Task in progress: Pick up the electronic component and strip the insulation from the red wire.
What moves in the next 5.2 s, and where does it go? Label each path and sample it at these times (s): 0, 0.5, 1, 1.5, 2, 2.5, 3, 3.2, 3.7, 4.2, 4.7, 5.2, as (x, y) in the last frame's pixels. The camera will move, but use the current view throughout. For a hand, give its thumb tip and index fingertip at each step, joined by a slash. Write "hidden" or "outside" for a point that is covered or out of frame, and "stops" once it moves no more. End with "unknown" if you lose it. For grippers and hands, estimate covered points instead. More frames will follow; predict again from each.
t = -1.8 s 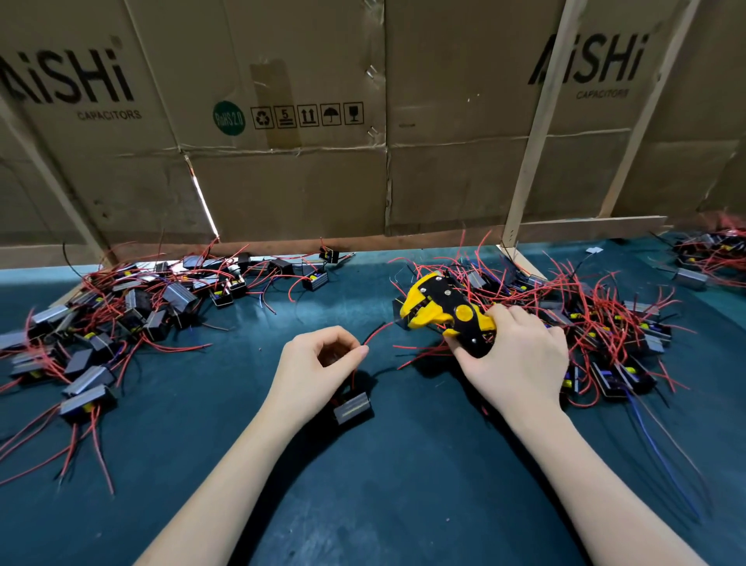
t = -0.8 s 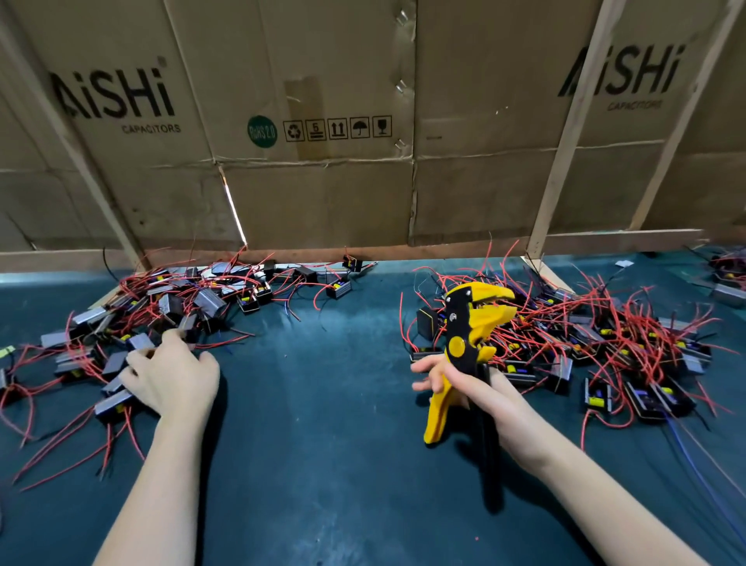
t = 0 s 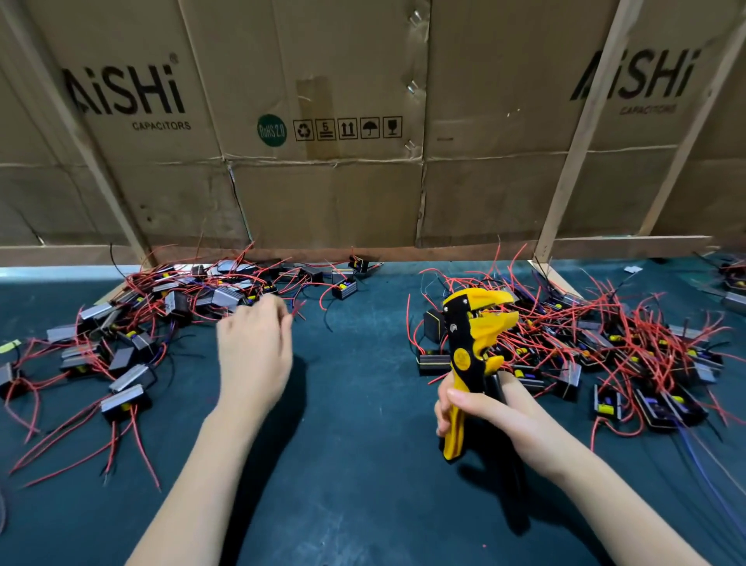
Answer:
yellow and black wire stripper: (471, 356) (477, 353) (474, 353) (475, 353) (474, 357) (489, 338) (491, 338) (500, 335) (490, 340) (480, 347) (473, 354) (487, 341)
small black component with red wires: (434, 363) (434, 363) (434, 363) (434, 363) (434, 363) (434, 369) (453, 342) (446, 347) stops
small black component with red wires: hidden (386, 369) (386, 369) (386, 369) (374, 377) (362, 385) (351, 392) (362, 396) (373, 410) (377, 419) (373, 421) (371, 413)
small black component with red wires: hidden (363, 349) (353, 354) (274, 304) (206, 342) stops
left hand: (292, 319)/(288, 320) (311, 302)/(319, 296) (357, 367)/(367, 353) (266, 323)/(268, 310) (402, 363)/(392, 368) (399, 370)/(380, 368) (366, 350)/(369, 354) (379, 352)/(387, 354) (409, 367)/(412, 378) (415, 376)/(418, 389) stops
right hand: (448, 392)/(448, 411) (445, 397)/(447, 395) (445, 399)/(443, 397) (446, 399)/(442, 395) (454, 394)/(446, 412) (464, 358)/(448, 400) (459, 358)/(436, 375) (473, 363)/(467, 378) (495, 368)/(545, 363) (485, 378)/(536, 367) (479, 388)/(528, 383) (487, 370)/(539, 364)

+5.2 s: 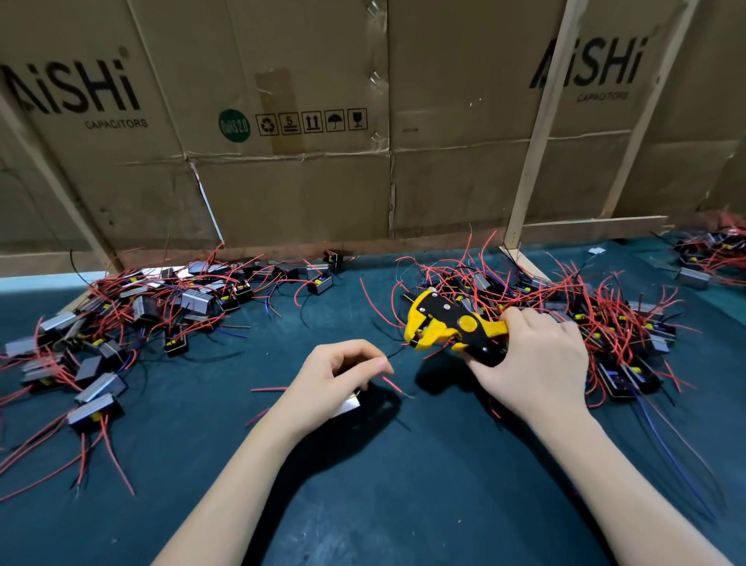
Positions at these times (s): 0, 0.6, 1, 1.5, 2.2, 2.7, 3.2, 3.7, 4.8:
yellow and black wire stripper: (459, 327) (492, 308) (459, 323) (452, 324) (454, 322) (504, 294) (495, 298) (493, 298) (447, 329)
small black component with red wires: (346, 404) (342, 406) (354, 397) (370, 401) (372, 400) (432, 362) stops
small black component with red wires: (176, 344) (176, 344) (176, 344) (176, 344) (176, 344) (176, 344) (176, 344) (176, 344) (357, 381)
left hand: (386, 362)/(390, 376) (378, 361)/(388, 375) (374, 350)/(379, 357) (382, 349)/(386, 354) (397, 361)/(394, 357) (396, 368)/(384, 312) (213, 340)/(212, 333) (276, 314)/(273, 341) (381, 353)/(379, 362)
right hand: (460, 355)/(509, 346) (480, 329)/(526, 341) (468, 350)/(515, 340) (454, 348)/(505, 345) (457, 351)/(505, 347) (484, 313)/(518, 320) (477, 318)/(509, 319) (473, 316)/(506, 321) (452, 354)/(496, 342)

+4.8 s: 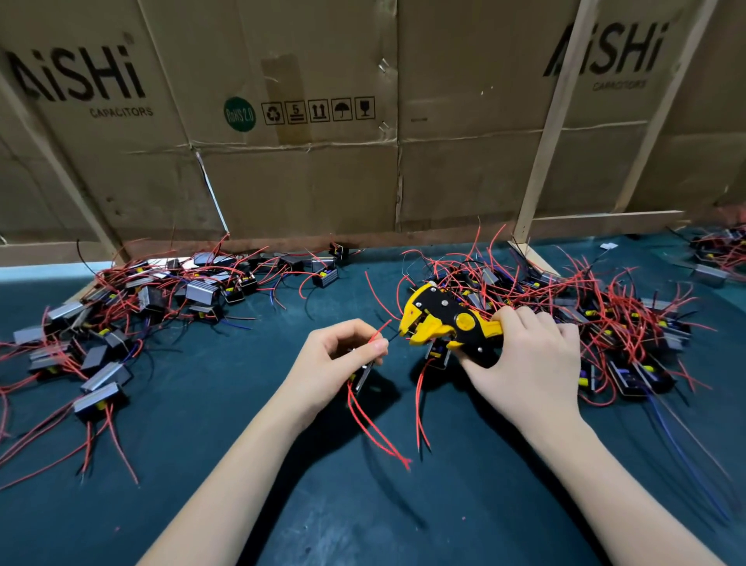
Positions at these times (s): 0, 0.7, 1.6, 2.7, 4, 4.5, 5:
yellow and black wire stripper: (453, 323) (446, 328) (448, 332) (447, 328) (486, 303) (508, 299) (469, 323)
small black component with red wires: (361, 375) (362, 378) (362, 381) (373, 385) (447, 354) hidden hidden
left hand: (386, 346)/(384, 355) (391, 352)/(388, 362) (392, 356)/(389, 366) (399, 357)/(399, 395) (356, 341)/(347, 296) (235, 319)/(202, 279) (210, 328)/(198, 304)
right hand: (459, 349)/(504, 337) (454, 356)/(495, 346) (457, 363)/(495, 360) (454, 358)/(490, 337) (477, 326)/(513, 322) (492, 304)/(467, 349) (445, 323)/(442, 364)

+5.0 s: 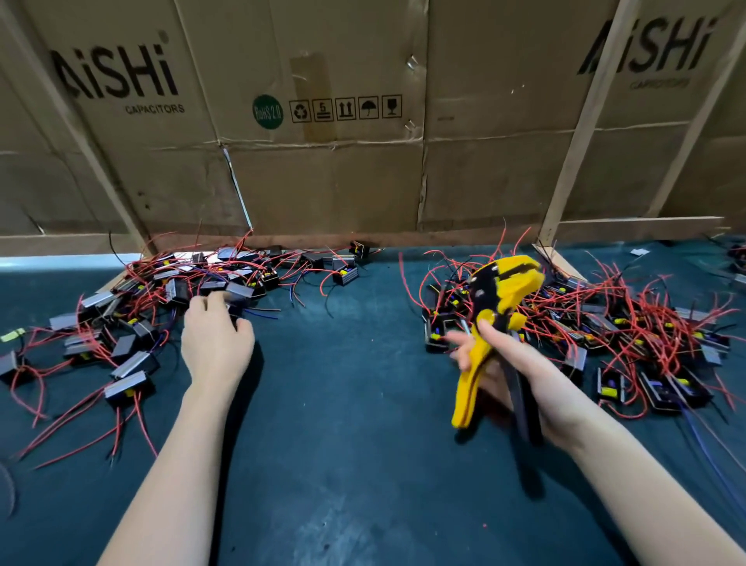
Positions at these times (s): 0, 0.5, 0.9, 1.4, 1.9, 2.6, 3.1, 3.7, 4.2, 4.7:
yellow and black wire stripper: (495, 327) (487, 326) (502, 325) (483, 335) (466, 342) (480, 330) (471, 324) (462, 331) (461, 335) (484, 319)
small black component with red wires: hidden hidden hidden (333, 334) (348, 341) (373, 365) (402, 375) (402, 384) (403, 388) (393, 387)
left hand: (233, 322)/(222, 297) (245, 325)/(241, 317) (280, 336)/(285, 334) (324, 341)/(338, 324) (342, 334)/(343, 318) (386, 357)/(390, 360) (414, 357)/(414, 363) (414, 358)/(413, 369) (413, 359)/(412, 370) (407, 356)/(408, 349)
right hand: (471, 326)/(466, 368) (459, 345)/(457, 375) (464, 364)/(467, 369) (466, 389)/(447, 360) (448, 387)/(450, 397) (486, 357)/(531, 345) (487, 361)/(531, 334) (480, 358)/(521, 334) (483, 361)/(516, 348) (502, 351)/(540, 331)

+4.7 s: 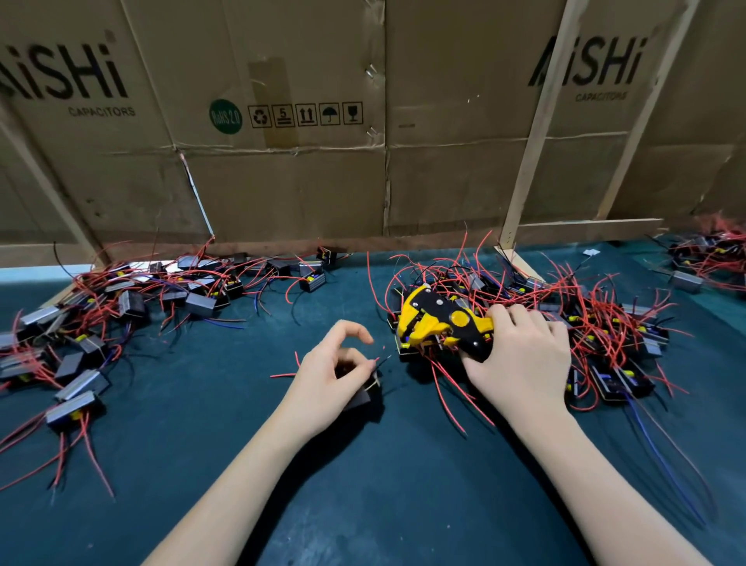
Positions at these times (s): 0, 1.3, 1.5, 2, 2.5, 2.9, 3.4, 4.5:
yellow and black wire stripper: (448, 321) (431, 333) (427, 335) (427, 335) (426, 337) (427, 342) (453, 315) (497, 302)
small black component with red wires: (359, 393) (366, 394) (367, 395) (367, 395) (367, 392) (366, 393) (360, 390) (375, 340)
left hand: (372, 362)/(373, 354) (386, 361)/(388, 379) (385, 361)/(387, 380) (386, 362)/(387, 381) (384, 360)/(388, 375) (385, 360)/(389, 376) (386, 376)/(381, 388) (221, 331)/(202, 306)
right hand: (466, 352)/(500, 331) (453, 360)/(482, 341) (447, 361)/(479, 341) (448, 362)/(481, 341) (443, 362)/(477, 341) (447, 372)/(475, 361) (455, 341)/(494, 349) (469, 317)/(442, 352)

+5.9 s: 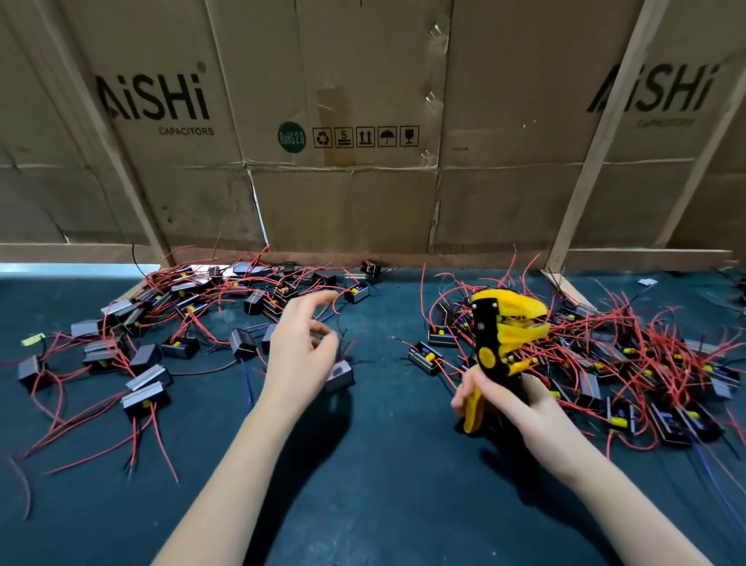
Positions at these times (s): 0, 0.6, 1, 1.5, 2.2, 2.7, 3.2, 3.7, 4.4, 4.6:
yellow and black wire stripper: (495, 350) (507, 346) (518, 348) (516, 338) (498, 348) (493, 354) (513, 342) (496, 353) (478, 369) (476, 370)
small black component with red wires: (338, 376) (371, 339) (385, 398) (375, 369) (390, 376) (391, 380) (406, 397) (393, 392) hidden hidden
left hand: (324, 337)/(335, 298) (376, 357)/(381, 341) (406, 407)/(412, 383) (413, 370)/(411, 374) (426, 370)/(421, 382) (426, 376)/(420, 391) (424, 360)/(418, 403) (431, 393)/(403, 426) (428, 408)/(399, 440) (427, 409)/(396, 441)
right hand: (476, 380)/(464, 401) (479, 380)/(467, 391) (472, 401)/(472, 396) (492, 363)/(523, 364) (501, 378)/(548, 373) (497, 383)/(539, 385) (510, 371)/(555, 370) (504, 385)/(545, 372) (502, 399)/(531, 376) (501, 399)/(530, 375)

